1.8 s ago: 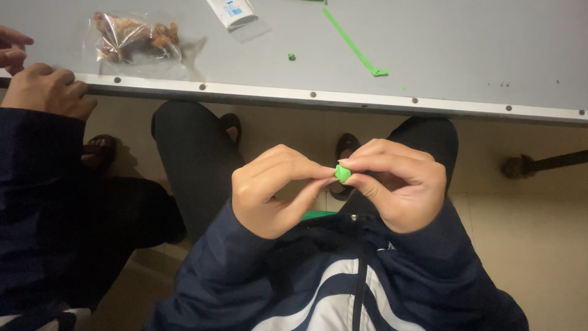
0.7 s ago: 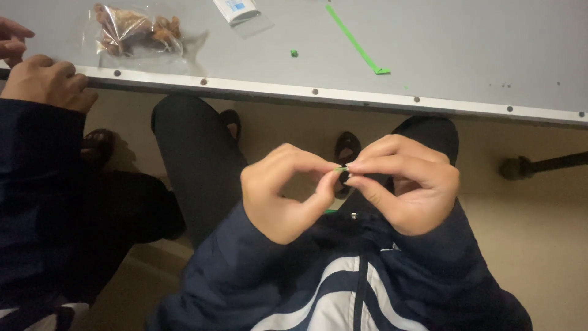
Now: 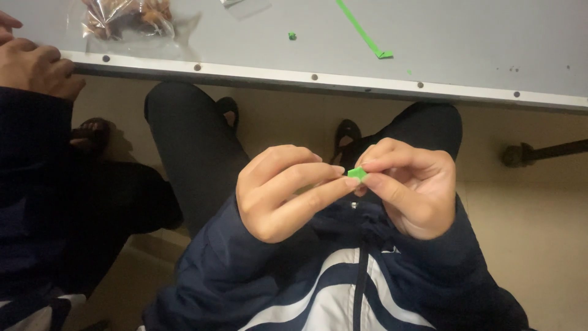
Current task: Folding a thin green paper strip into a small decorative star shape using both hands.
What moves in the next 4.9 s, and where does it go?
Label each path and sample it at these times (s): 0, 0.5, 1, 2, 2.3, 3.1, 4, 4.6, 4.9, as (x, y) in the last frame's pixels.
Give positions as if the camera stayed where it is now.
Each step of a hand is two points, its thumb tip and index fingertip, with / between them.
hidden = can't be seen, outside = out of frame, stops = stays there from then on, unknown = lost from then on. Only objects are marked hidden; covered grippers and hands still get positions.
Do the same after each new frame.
small green paper star: (356, 174) (354, 172) (358, 175) (359, 183) (357, 184) (353, 186) (350, 198) (353, 188) (353, 185)
left hand: (342, 174)/(353, 175) (344, 174)/(348, 167) (347, 177)/(347, 173) (342, 183)/(345, 179) (340, 182)/(344, 181) (339, 187)/(340, 187) (334, 191)/(339, 194) (338, 189)/(342, 186) (337, 185)/(341, 183)
right hand: (364, 178)/(364, 170) (359, 173)/(358, 165) (359, 177)/(362, 171) (354, 192)/(365, 178) (353, 194)/(363, 179) (349, 196)/(357, 183) (343, 208)/(345, 188) (344, 203)/(357, 183) (343, 199)/(356, 179)

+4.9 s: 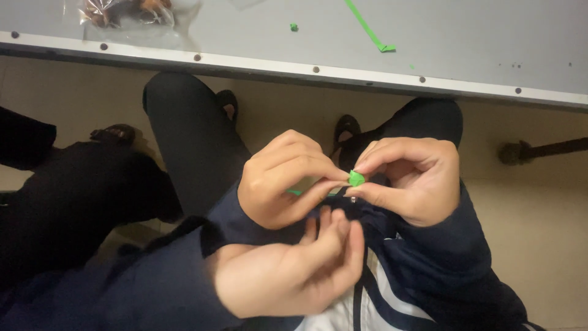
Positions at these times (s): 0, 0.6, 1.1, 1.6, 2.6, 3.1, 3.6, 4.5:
small green paper star: (356, 178) (353, 173) (349, 176) (352, 187) (354, 181) (357, 183) (357, 184) (352, 192)
left hand: (341, 177)/(345, 176) (338, 170)/(341, 172) (335, 173)/(336, 177) (334, 181)/(339, 184) (339, 180)/(343, 179) (343, 179)/(343, 177) (343, 181)/(342, 179) (340, 185)/(340, 191)
right hand: (346, 193)/(360, 173) (341, 187)/(356, 169) (336, 189)/(351, 172) (355, 186)/(346, 178) (358, 188)/(360, 176) (364, 187)/(358, 176) (361, 189)/(357, 178) (353, 198)/(359, 190)

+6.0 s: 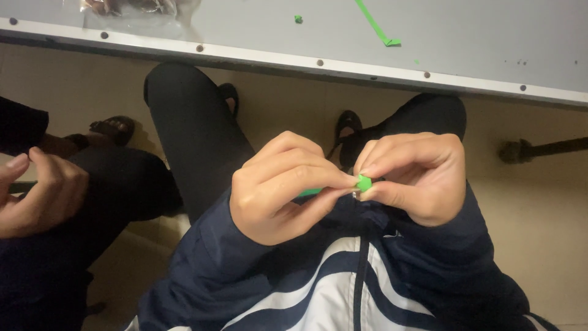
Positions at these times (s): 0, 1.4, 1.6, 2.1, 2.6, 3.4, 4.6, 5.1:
small green paper star: (364, 183) (367, 186) (365, 185) (358, 179) (354, 174) (340, 181) (361, 186) (354, 165)
left hand: (351, 181)/(353, 180) (350, 186)/(353, 183) (352, 184)/(352, 182) (344, 175)/(345, 180) (353, 183)/(349, 166) (342, 171)/(319, 152) (350, 181)/(347, 183) (334, 164)/(338, 164)
right hand: (362, 196)/(366, 178) (355, 205)/(369, 180) (351, 206)/(367, 182) (342, 196)/(363, 179) (340, 180)/(361, 168) (342, 178)/(339, 167) (355, 198)/(357, 179) (349, 176)/(359, 158)

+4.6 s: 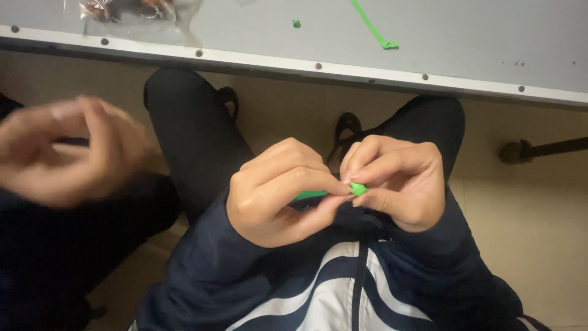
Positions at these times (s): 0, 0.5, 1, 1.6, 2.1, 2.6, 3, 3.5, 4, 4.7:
small green paper star: (358, 189) (352, 169) (231, 35) hidden hidden hidden hidden hidden hidden hidden
thin green paper strip: (366, 21) (366, 21) (366, 21) (365, 14) (379, 10) (368, 41) (356, 41) (356, 45) (352, 43) (363, 47)
left hand: (347, 185)/(345, 187) (331, 168)/(336, 169) (225, 117)/(243, 115) (324, 137)/(321, 136) (368, 51)/(359, 52) (373, 51)/(369, 53) (364, 54)/(361, 55) (370, 61)/(363, 51) (368, 53)/(366, 57) (374, 66)/(367, 62)
right hand: (353, 202)/(355, 183) (347, 180)/(356, 162) (234, 43)/(231, 33) (392, 41)/(400, 34) (384, 52)/(388, 46) (374, 67)/(378, 59) (377, 67)/(384, 56) (384, 63)/(382, 53) (376, 66)/(375, 65) (377, 66)/(375, 67)

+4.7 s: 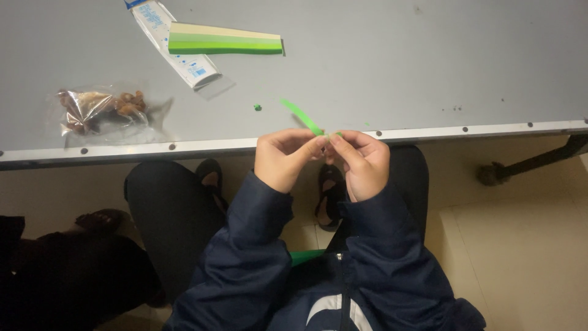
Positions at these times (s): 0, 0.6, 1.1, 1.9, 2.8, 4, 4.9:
thin green paper strip: (312, 126) (314, 128) (313, 132) (321, 132) (330, 134) (322, 128) (337, 173)
left hand: (327, 138)/(321, 134) (326, 138)/(320, 132) (330, 138)/(326, 136) (334, 143)/(329, 139) (343, 153)/(336, 143) (330, 141)/(325, 136) (322, 149)/(331, 141)
right hand: (330, 136)/(330, 136) (333, 136)/(330, 138) (351, 129)/(343, 133) (336, 143)/(336, 138) (340, 143)/(342, 140) (335, 139)/(335, 139) (327, 153)/(333, 140)

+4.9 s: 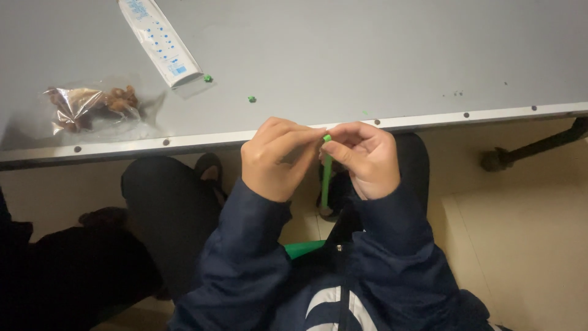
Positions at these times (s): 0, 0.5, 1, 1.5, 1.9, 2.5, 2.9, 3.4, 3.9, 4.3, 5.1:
thin green paper strip: (327, 165) (342, 164) (339, 153) (330, 141) (330, 139) (331, 137) (344, 164) (321, 139) (319, 144) (321, 146) (332, 157)
left hand: (317, 140)/(325, 132) (323, 145)/(329, 136) (333, 151)/(332, 138) (331, 138)/(332, 139) (335, 141)/(333, 140) (321, 141)/(331, 130) (334, 146)/(337, 129) (322, 131)/(321, 131) (320, 134)/(319, 135) (325, 134)/(321, 129) (321, 150)/(324, 139)
right hand: (323, 144)/(328, 131) (327, 143)/(336, 138) (329, 146)/(336, 141) (328, 145)/(331, 142) (331, 146)/(331, 145) (336, 140)/(336, 139) (331, 138)/(341, 136) (322, 143)/(327, 132) (325, 146)/(325, 141) (327, 146)/(326, 143) (329, 149)/(328, 148)

